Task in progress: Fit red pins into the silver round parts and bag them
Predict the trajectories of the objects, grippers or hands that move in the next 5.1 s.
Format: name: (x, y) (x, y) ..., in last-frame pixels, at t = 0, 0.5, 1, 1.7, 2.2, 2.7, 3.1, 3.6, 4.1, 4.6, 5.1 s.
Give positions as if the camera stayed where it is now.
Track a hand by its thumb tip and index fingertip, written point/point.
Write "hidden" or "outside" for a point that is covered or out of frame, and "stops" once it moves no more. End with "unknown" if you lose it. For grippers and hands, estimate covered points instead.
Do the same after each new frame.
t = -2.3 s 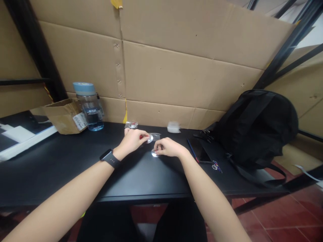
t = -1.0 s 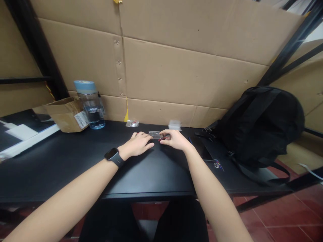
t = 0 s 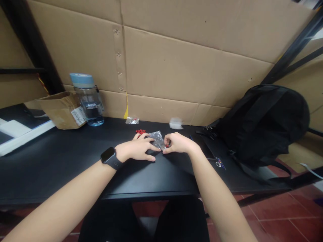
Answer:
silver round part: (167, 143) (164, 145) (159, 142) hidden hidden hidden hidden hidden hidden hidden hidden
silver round part: hidden hidden (162, 143) (164, 152) (159, 145) (157, 137) (156, 139) (157, 141) (158, 143) (159, 139) (159, 141)
left hand: (154, 160)/(161, 152) (154, 158)/(160, 153) (154, 158)/(160, 153) (155, 157)/(159, 153) (155, 159)/(160, 154) (153, 159)/(158, 154) (147, 141)/(151, 140) (151, 138)/(148, 141) (157, 134)/(153, 139) (152, 137)/(156, 133) (146, 133)/(147, 134)
right hand: (164, 153)/(166, 147) (165, 152)/(164, 148) (163, 149)/(155, 142) (169, 154)/(161, 151) (161, 148)/(156, 147) (159, 138)/(158, 134) (165, 143)/(162, 140) (166, 143)/(161, 137) (167, 140)/(163, 140) (161, 139)/(159, 134) (159, 144)/(156, 141)

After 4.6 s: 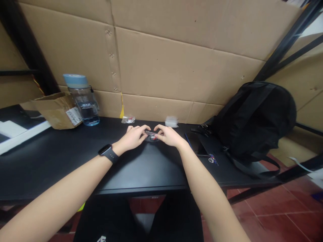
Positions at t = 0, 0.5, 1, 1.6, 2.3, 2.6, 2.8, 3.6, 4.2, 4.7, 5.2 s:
clear plastic bag: (152, 136) (151, 138) (152, 138) (154, 128) (140, 121) stops
clear plastic bag: hidden hidden hidden hidden hidden hidden hidden hidden (170, 122) (156, 128) (156, 128)
silver round part: (153, 137) (154, 139) (152, 139) (155, 129) (140, 121) stops
red pin: hidden hidden hidden hidden hidden hidden hidden hidden (141, 141) (145, 142) (147, 135)
left hand: (146, 135)/(150, 131) (141, 131)/(142, 132) (143, 144)/(150, 142) (141, 143)/(147, 134) (140, 132)/(141, 129) (138, 131)/(139, 131) (138, 131)/(137, 133) (138, 127)/(137, 130) (141, 132)/(140, 133) (144, 141)/(141, 143) (146, 135)/(147, 136)
right hand: (155, 137)/(153, 132) (154, 142)/(151, 139) (155, 142)/(154, 138) (157, 131)/(155, 129) (159, 122)/(157, 122) (178, 129)/(175, 125) (176, 128)/(175, 125) (172, 128)/(172, 128) (173, 123)/(172, 123) (161, 133)/(161, 130) (163, 138)/(161, 132)

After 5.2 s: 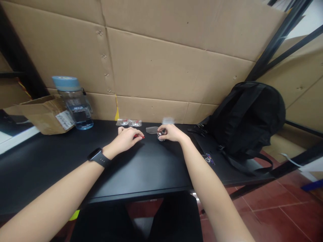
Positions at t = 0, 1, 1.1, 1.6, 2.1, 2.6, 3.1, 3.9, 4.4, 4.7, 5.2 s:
clear plastic bag: (152, 130) (152, 130) (152, 130) (152, 130) (152, 130) (150, 137) (148, 138) (142, 143) stops
silver round part: (161, 133) (142, 128) (142, 129) (144, 130) (159, 133) (153, 141) (153, 147) stops
silver round part: hidden hidden hidden hidden hidden hidden hidden (161, 136) (162, 133) (158, 126) (143, 127)
red pin: (143, 137) (143, 131) (143, 130) (143, 132) (147, 136) (151, 140) (154, 145) stops
red pin: hidden hidden hidden hidden hidden hidden hidden hidden (136, 136) (140, 129) (141, 128)
left hand: (142, 137)/(143, 138) (141, 129)/(142, 130) (143, 130)/(143, 131) (142, 131)/(143, 133) (150, 143)/(153, 135) (145, 148)/(146, 147) (144, 150)/(148, 151) (130, 136)/(135, 134) (136, 135)/(136, 137) (139, 129)/(139, 130) (143, 129)/(144, 130)
right hand: (160, 139)/(158, 133) (144, 131)/(145, 132) (145, 131)/(145, 132) (145, 133)/(144, 135) (162, 129)/(164, 132) (158, 140)/(159, 142) (157, 145)/(157, 147) (162, 141)/(159, 134) (162, 137)/(160, 132) (157, 131)/(156, 122) (142, 135)/(144, 124)

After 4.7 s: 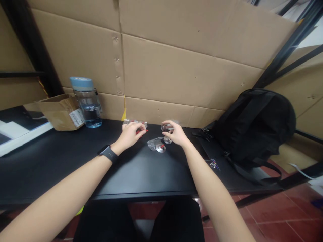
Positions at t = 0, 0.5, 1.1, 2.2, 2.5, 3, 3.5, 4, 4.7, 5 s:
clear plastic bag: (153, 143) (153, 143) (153, 143) (153, 143) (153, 143) (153, 143) (153, 143) (158, 142) (161, 150) (157, 141)
silver round part: (160, 148) (160, 148) (160, 148) (160, 148) (162, 139) (157, 132) (162, 127) (164, 142) (162, 137) (163, 137)
silver round part: (165, 128) (151, 128) (152, 131) (151, 132) (153, 132) (153, 131) (160, 127) (162, 142) (159, 138) (161, 136)
red pin: (161, 147) (161, 147) (161, 147) (162, 145) (162, 142) (164, 136) (166, 128) (168, 142) hidden hidden
red pin: (146, 130) (148, 129) (152, 131) (149, 130) (152, 131) (154, 129) (157, 126) (159, 146) hidden hidden
left hand: (145, 130)/(145, 131) (150, 130)/(151, 131) (150, 132)/(151, 133) (149, 130)/(151, 131) (152, 130)/(152, 132) (152, 130)/(151, 133) (148, 125)/(145, 134) (148, 148)/(149, 151) (152, 156)/(150, 158) (150, 156)/(157, 151)
right hand: (163, 133)/(162, 124) (150, 137)/(151, 125) (154, 129)/(153, 133) (163, 149)/(162, 149) (162, 139)/(163, 139) (157, 133)/(156, 125) (159, 135)/(161, 123) (165, 151)/(159, 139) (160, 145)/(158, 136) (161, 144)/(159, 133)

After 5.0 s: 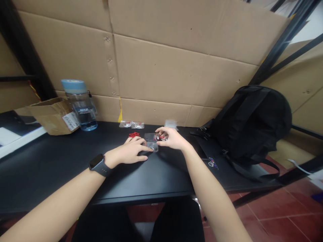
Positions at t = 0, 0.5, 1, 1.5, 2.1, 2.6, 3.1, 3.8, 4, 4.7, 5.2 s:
clear plastic bag: (151, 143) (150, 139) (150, 140) (148, 140) (149, 145) (151, 147) (150, 137) (147, 140) (146, 142) (150, 124) (150, 125)
silver round part: (159, 137) (160, 146) (159, 146) (155, 143) (151, 141) (151, 141) (150, 141) (148, 142) (147, 143) (150, 124) (151, 126)
silver round part: (157, 137) (158, 149) hidden hidden hidden hidden hidden hidden hidden hidden hidden
left hand: (146, 158)/(153, 152) (148, 158)/(152, 149) (148, 161)/(155, 154) (146, 164)/(153, 155) (145, 164)/(154, 155) (137, 148)/(146, 144) (144, 139)/(140, 144) (143, 143)/(147, 138) (143, 140)/(145, 135) (136, 139)/(138, 136) (134, 137)/(136, 139)
right hand: (158, 145)/(155, 134) (160, 156)/(161, 147) (157, 155)/(160, 149) (152, 150)/(156, 146) (152, 141)/(156, 139) (157, 145)/(154, 142) (157, 141)/(158, 143) (150, 143)/(148, 138) (152, 143)/(150, 138) (153, 131)/(152, 129) (155, 128)/(154, 126)

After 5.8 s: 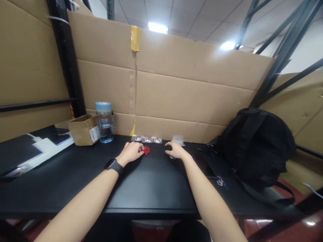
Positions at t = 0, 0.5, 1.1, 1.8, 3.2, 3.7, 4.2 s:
silver round part: hidden (172, 153) (157, 144) (153, 145) (156, 160) stops
red pin: hidden hidden (151, 146) (151, 145) (156, 158) stops
left hand: (143, 152)/(144, 152) (143, 153)/(143, 155) (153, 148)/(151, 148) (154, 147)/(150, 141) (152, 151)/(153, 148) (146, 154)/(148, 155) (152, 159)/(151, 159)
right hand: (166, 152)/(165, 146) (172, 159)/(171, 151) (157, 152)/(157, 141) (150, 153)/(153, 143) (158, 148)/(158, 152) (169, 157)/(169, 151) (171, 156)/(169, 151)

